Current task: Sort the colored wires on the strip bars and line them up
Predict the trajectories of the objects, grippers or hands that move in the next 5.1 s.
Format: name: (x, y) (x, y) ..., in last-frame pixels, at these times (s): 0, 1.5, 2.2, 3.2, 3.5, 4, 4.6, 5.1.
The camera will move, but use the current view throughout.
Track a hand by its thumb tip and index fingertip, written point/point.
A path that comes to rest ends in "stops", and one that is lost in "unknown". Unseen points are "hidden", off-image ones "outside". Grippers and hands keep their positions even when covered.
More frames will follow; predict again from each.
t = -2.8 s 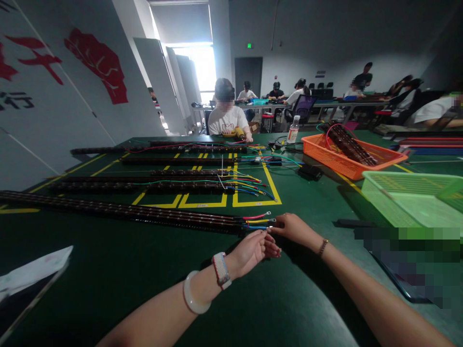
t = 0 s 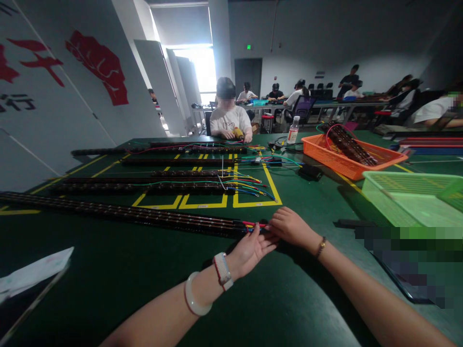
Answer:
long black strip bar with colored wires: (134, 214) (132, 215) (134, 215) (134, 214) (136, 213) (136, 214) (130, 211) (124, 207)
left hand: (259, 222)/(272, 229) (255, 221)/(272, 230) (258, 222)/(271, 230) (257, 221)/(273, 231) (257, 221)/(272, 229) (269, 232)/(279, 240) (281, 242)/(287, 257) (291, 276)/(297, 284)
right hand: (267, 227)/(274, 231) (268, 221)/(274, 228) (265, 213)/(271, 215) (275, 216)/(282, 228) (271, 232)/(281, 242) (270, 225)/(282, 234) (269, 226)/(277, 227) (243, 233)/(242, 215)

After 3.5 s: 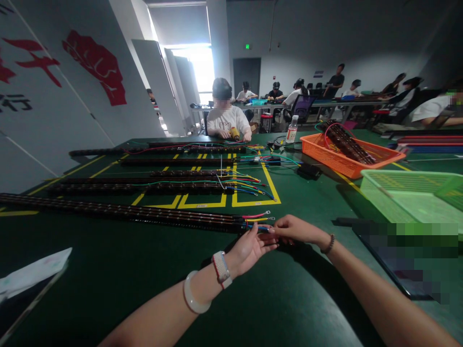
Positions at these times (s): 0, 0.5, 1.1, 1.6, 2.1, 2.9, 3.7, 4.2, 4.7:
long black strip bar with colored wires: (134, 213) (135, 213) (128, 210) (120, 205) (135, 198) (138, 199) (148, 194) (143, 191) hidden
short black strip bar with colored wires: (192, 174) (192, 174) (192, 174) (192, 174) (192, 174) (192, 174) (198, 170) (190, 138) (214, 97)
left hand: (256, 220)/(270, 228) (268, 230)/(278, 238) (279, 240)/(286, 255) (289, 274)/(295, 282) (182, 211)/(180, 202) (142, 194)/(132, 196) (144, 190)/(138, 191) (148, 187)/(142, 187) unknown
right hand: (270, 231)/(280, 240) (269, 224)/(281, 233) (268, 225)/(276, 226) (242, 232)/(241, 214) (241, 204)/(241, 195) (232, 172)/(235, 170) (228, 174)/(235, 177) (207, 124)/(216, 130) (263, 46)/(246, 67)

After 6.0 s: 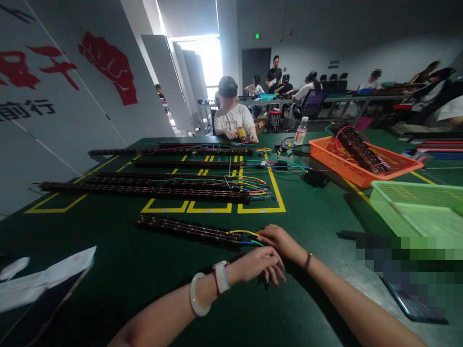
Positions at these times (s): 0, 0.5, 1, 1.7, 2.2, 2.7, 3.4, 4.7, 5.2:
left hand: (281, 258)/(282, 269) (276, 256)/(278, 276) (270, 246)/(272, 247) (271, 249)/(274, 251) (269, 247)/(279, 253) (258, 233)/(270, 235) (252, 232)/(257, 231) (253, 230)/(262, 232) (253, 231)/(262, 235)
right hand: (258, 240)/(255, 240) (257, 240)/(255, 242) (257, 235)/(256, 238) (257, 232)/(254, 231) (254, 239)/(262, 241) (257, 235)/(261, 239) (254, 243)/(248, 236) (269, 231)/(267, 231) (262, 217)/(263, 217)

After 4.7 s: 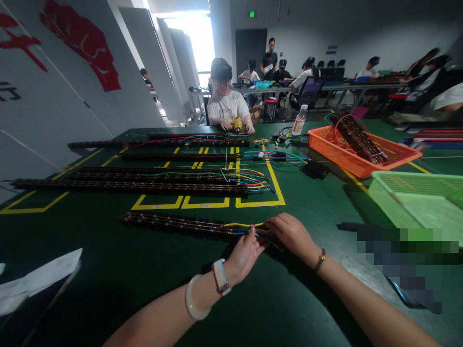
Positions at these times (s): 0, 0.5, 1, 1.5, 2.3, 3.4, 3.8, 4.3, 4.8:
left hand: (253, 226)/(262, 228) (253, 227)/(262, 231) (253, 227)/(263, 230) (253, 226)/(263, 229) (257, 229)/(267, 235) (256, 229)/(267, 236) (254, 228)/(266, 234) (267, 236)/(280, 256) (268, 237)/(279, 255)
right hand: (269, 226)/(268, 226) (261, 212)/(262, 211) (262, 217)/(261, 213) (273, 243)/(279, 243) (278, 225)/(279, 226) (276, 232)/(278, 232) (274, 246)/(271, 242) (274, 238)/(269, 236) (270, 238)/(268, 237)

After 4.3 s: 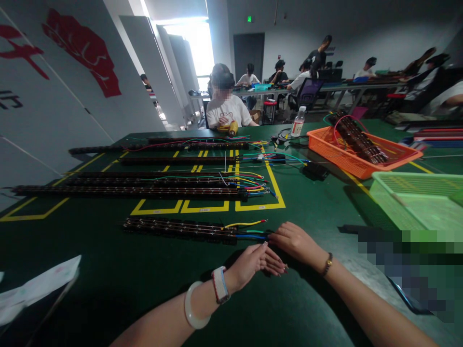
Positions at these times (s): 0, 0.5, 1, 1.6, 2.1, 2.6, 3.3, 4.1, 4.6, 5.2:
left hand: (267, 241)/(280, 261) (267, 242)/(280, 260) (268, 243)/(282, 262) (268, 243)/(281, 262) (254, 231)/(278, 248) (249, 229)/(258, 232) (250, 229)/(261, 232) (249, 228)/(261, 232) (251, 228)/(262, 231) (253, 232)/(260, 235)
right hand: (274, 242)/(269, 240) (270, 242)/(268, 241) (253, 229)/(248, 223) (251, 234)/(249, 235) (252, 235)/(257, 238) (253, 239)/(251, 237) (269, 242)/(265, 235) (272, 241)/(275, 243) (272, 226)/(272, 226) (260, 210)/(261, 209)

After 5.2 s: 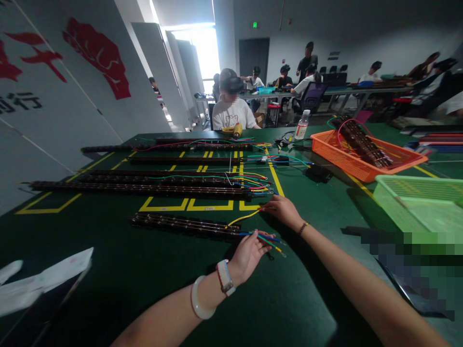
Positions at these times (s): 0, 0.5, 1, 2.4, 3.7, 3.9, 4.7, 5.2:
left hand: (257, 230)/(264, 233) (257, 229)/(265, 233) (258, 229)/(264, 233) (256, 229)/(263, 239) (254, 228)/(262, 239) (255, 227)/(266, 237) (268, 235)/(275, 254) (268, 236)/(275, 254)
right hand: (264, 210)/(264, 209) (266, 216)/(264, 210) (281, 259)/(290, 255) (273, 223)/(277, 223) (274, 255)/(269, 250) (275, 242)/(267, 238) (271, 244)/(270, 246) (269, 241)/(268, 241)

